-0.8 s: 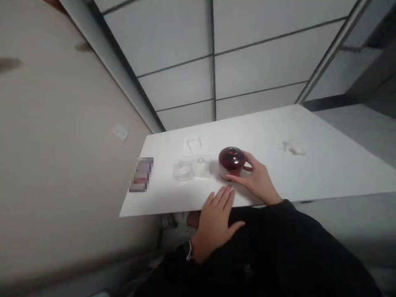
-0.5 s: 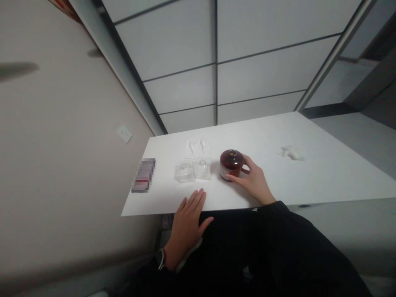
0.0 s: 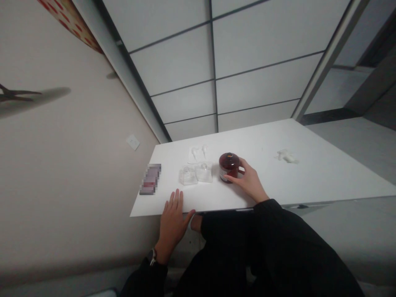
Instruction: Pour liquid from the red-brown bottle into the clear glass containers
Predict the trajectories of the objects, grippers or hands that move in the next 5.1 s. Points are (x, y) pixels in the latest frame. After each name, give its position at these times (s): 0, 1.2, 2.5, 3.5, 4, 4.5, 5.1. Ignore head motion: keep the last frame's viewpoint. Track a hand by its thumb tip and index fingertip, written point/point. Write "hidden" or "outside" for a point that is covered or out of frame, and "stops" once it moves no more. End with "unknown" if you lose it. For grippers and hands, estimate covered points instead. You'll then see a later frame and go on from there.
left hand: (192, 209)/(182, 193) (190, 211)/(182, 193) (200, 211)/(193, 192) (209, 214)/(212, 194) (204, 212)/(204, 193) (231, 209)/(236, 190) (172, 217)/(177, 198)

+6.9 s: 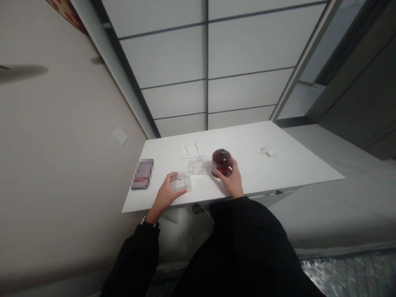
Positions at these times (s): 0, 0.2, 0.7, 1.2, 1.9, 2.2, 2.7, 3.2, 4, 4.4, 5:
red-brown bottle: (222, 163) (222, 162) (228, 164) (226, 166) (225, 167) (226, 166) (226, 165) (228, 166) stops
clear square glass container: (181, 183) (193, 185) (207, 177) stops
left hand: (186, 188)/(178, 173) (196, 195)/(189, 178) (211, 189)/(202, 177) stops
right hand: (215, 170)/(225, 155) (214, 171)/(226, 155) (219, 172)/(230, 156) (225, 172)/(228, 157) (229, 172)/(226, 158) (230, 171)/(225, 158) stops

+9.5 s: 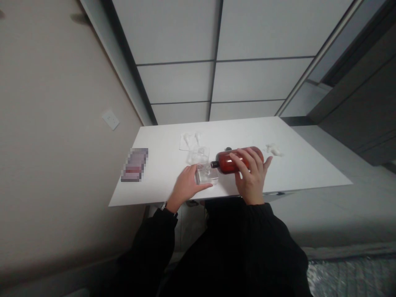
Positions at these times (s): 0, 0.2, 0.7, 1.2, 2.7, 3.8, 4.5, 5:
red-brown bottle: (239, 160) (239, 160) (239, 160) (239, 160) (230, 161) (234, 159) stops
clear square glass container: (207, 174) (207, 174) (208, 174) (208, 174) (206, 174) (179, 157) (186, 157) (189, 165)
clear square glass container: (198, 156) (198, 156) (198, 156) (198, 156) (198, 156) (198, 156) (202, 159) (206, 166)
left hand: (211, 185)/(202, 169) (211, 185)/(202, 168) (211, 185)/(202, 169) (211, 185)/(202, 168) (210, 186)/(201, 168) (182, 164)/(175, 142) (200, 166)/(198, 153) (201, 172)/(196, 169)
right hand: (238, 166)/(230, 155) (238, 167)/(229, 155) (238, 167)/(229, 154) (237, 166)/(229, 155) (230, 167)/(235, 152) (231, 165)/(241, 151) stops

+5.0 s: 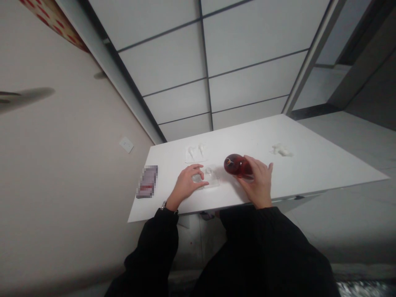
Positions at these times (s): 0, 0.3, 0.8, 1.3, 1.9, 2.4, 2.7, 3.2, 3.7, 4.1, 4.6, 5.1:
red-brown bottle: (238, 166) (238, 166) (236, 154) (228, 156) (231, 159) stops
left hand: (207, 183)/(202, 181) (208, 186)/(200, 176) (187, 154)/(186, 155) (186, 155)/(185, 163) (187, 154)/(180, 165) stops
right hand: (237, 173)/(243, 157) (237, 173)/(243, 158) (233, 160)/(240, 145) (228, 163)/(231, 147) (233, 166)/(227, 152) (235, 167)/(226, 153) (235, 167)/(225, 153) stops

